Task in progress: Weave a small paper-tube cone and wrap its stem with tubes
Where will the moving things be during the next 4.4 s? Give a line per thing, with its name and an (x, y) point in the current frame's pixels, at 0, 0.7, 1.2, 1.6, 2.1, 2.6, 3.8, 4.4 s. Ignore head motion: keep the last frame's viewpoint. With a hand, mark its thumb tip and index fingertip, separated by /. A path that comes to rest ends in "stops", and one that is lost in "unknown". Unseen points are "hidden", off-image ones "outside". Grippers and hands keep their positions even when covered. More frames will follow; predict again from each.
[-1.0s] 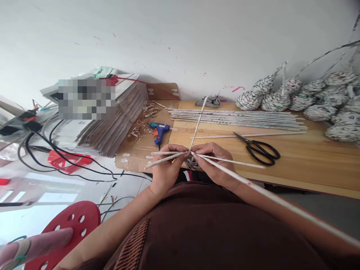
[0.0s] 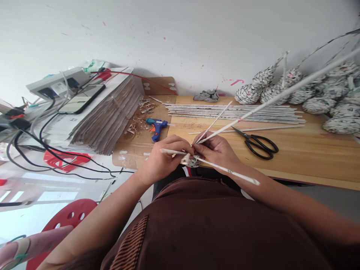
left hand: (190, 154)/(195, 156) (194, 155)/(193, 155) (193, 148)/(183, 142) (196, 150)/(194, 147) (197, 147)/(195, 146) (197, 146)/(193, 144) (200, 147)/(193, 148) (198, 147)/(191, 147)
right hand: (193, 146)/(196, 147) (197, 153)/(197, 148) (192, 154)/(194, 146) (195, 148)/(195, 139) (200, 145)/(198, 145) (201, 143)/(199, 145) (201, 144)/(204, 150) (204, 146)/(199, 146)

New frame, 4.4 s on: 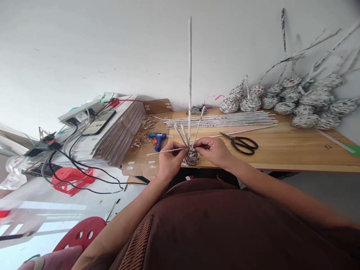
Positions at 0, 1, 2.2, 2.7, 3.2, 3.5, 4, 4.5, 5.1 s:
left hand: (189, 149)/(184, 149) (189, 150)/(184, 147) (192, 150)/(190, 147) (191, 149)/(188, 149) (191, 149)/(188, 149) (191, 149)/(189, 148) (193, 150)/(191, 149) (192, 152)/(192, 152) (196, 155)/(193, 154)
right hand: (195, 148)/(191, 148) (192, 148)/(192, 149) (191, 148)/(192, 148) (191, 149)/(192, 149) (191, 147)/(193, 148) (192, 146)/(194, 147) (194, 147)/(194, 148) (194, 152)/(194, 152) (195, 156)/(196, 153)

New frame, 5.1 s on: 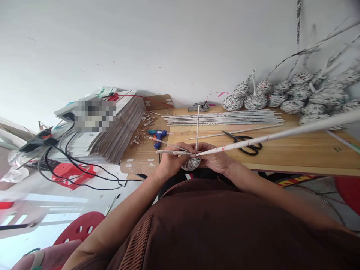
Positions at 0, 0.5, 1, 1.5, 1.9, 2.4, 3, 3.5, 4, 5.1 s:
woven paper-tube cone: (192, 162) (191, 161) (191, 158) (190, 157) (190, 156) (187, 159) (191, 158) (192, 158) (191, 160) (194, 153)
left hand: (197, 155)/(194, 154) (194, 152)/(193, 152) (192, 148)/(191, 148) (191, 149)/(190, 147) (192, 147)/(189, 147) (192, 150)/(185, 146) (193, 146)/(191, 144) (191, 148)/(187, 146) (192, 145)/(189, 146) (193, 141)/(191, 141)
right hand: (196, 156)/(198, 153) (193, 153)/(196, 148) (191, 151)/(194, 148) (191, 147)/(193, 147) (192, 147)/(194, 147) (190, 151)/(192, 149) (190, 146)/(193, 145) (189, 149)/(191, 147) (190, 148)/(193, 147) (195, 141)/(191, 141)

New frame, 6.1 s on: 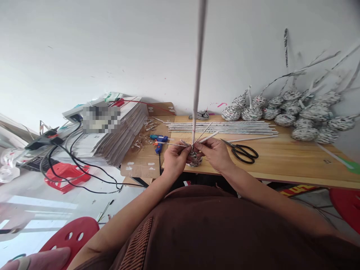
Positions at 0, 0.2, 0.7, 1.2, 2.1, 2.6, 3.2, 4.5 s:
woven paper-tube cone: (195, 157) (195, 157) (187, 158) (186, 155) (188, 157) (188, 157) (187, 156) (191, 154)
black scissors: (240, 151) (240, 151) (232, 149) (230, 159) (200, 160) (203, 163) (204, 163) (215, 157)
left hand: (193, 147)/(190, 150) (194, 147)/(191, 150) (185, 145)/(182, 148) (181, 144)/(177, 147) (185, 147)/(183, 148) (184, 147)/(182, 148) (183, 147)/(179, 148) (195, 142)/(190, 139)
right hand: (193, 143)/(195, 146) (193, 144)/(196, 143) (220, 149)/(222, 145) (233, 165)/(228, 161) (200, 166)/(207, 167) (200, 168)/(208, 171) (202, 169)/(213, 174) (209, 158)/(217, 165)

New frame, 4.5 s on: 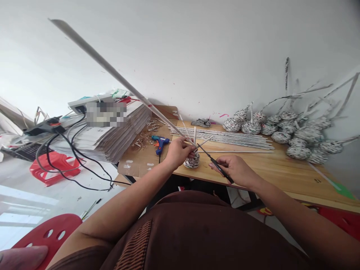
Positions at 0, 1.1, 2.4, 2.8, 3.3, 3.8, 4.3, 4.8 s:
black scissors: (217, 164) (221, 155) (233, 152) stops
left hand: (197, 148)/(193, 144) (198, 154)/(201, 146) (191, 139)/(192, 143) (192, 138)/(193, 143) (192, 137)/(191, 142) (195, 142)/(190, 143) (195, 147)/(189, 147) (190, 146)/(187, 148)
right hand: (210, 165)/(216, 172) (221, 158)/(223, 153) (229, 153)/(236, 158) (198, 156)/(200, 147) (192, 146)/(195, 147) (192, 142)/(194, 147) (190, 140)/(193, 146) (189, 139)/(193, 145)

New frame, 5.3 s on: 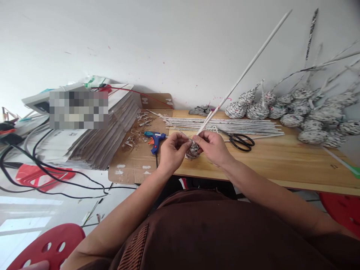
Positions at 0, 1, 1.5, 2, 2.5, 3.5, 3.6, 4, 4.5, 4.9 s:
woven paper-tube cone: (193, 150) (193, 147) (195, 157) (192, 157) (195, 158) (198, 154) (198, 154) (197, 157) (196, 158) (196, 161)
left hand: (192, 143)/(187, 141) (193, 139)/(188, 140) (198, 146)/(191, 148) (193, 141)/(188, 143) (194, 141)/(190, 141) (194, 136)/(191, 136) (194, 136)/(191, 136) (191, 136)/(188, 135) (193, 139)/(188, 140) (196, 142)/(191, 139)
right hand: (191, 135)/(195, 141) (193, 136)/(191, 139) (195, 142)/(192, 139) (192, 139)/(194, 141) (192, 140)/(192, 139) (192, 141)/(193, 142) (192, 141)/(192, 141) (190, 141)/(193, 139) (191, 139)/(194, 140) (194, 139)/(196, 141)

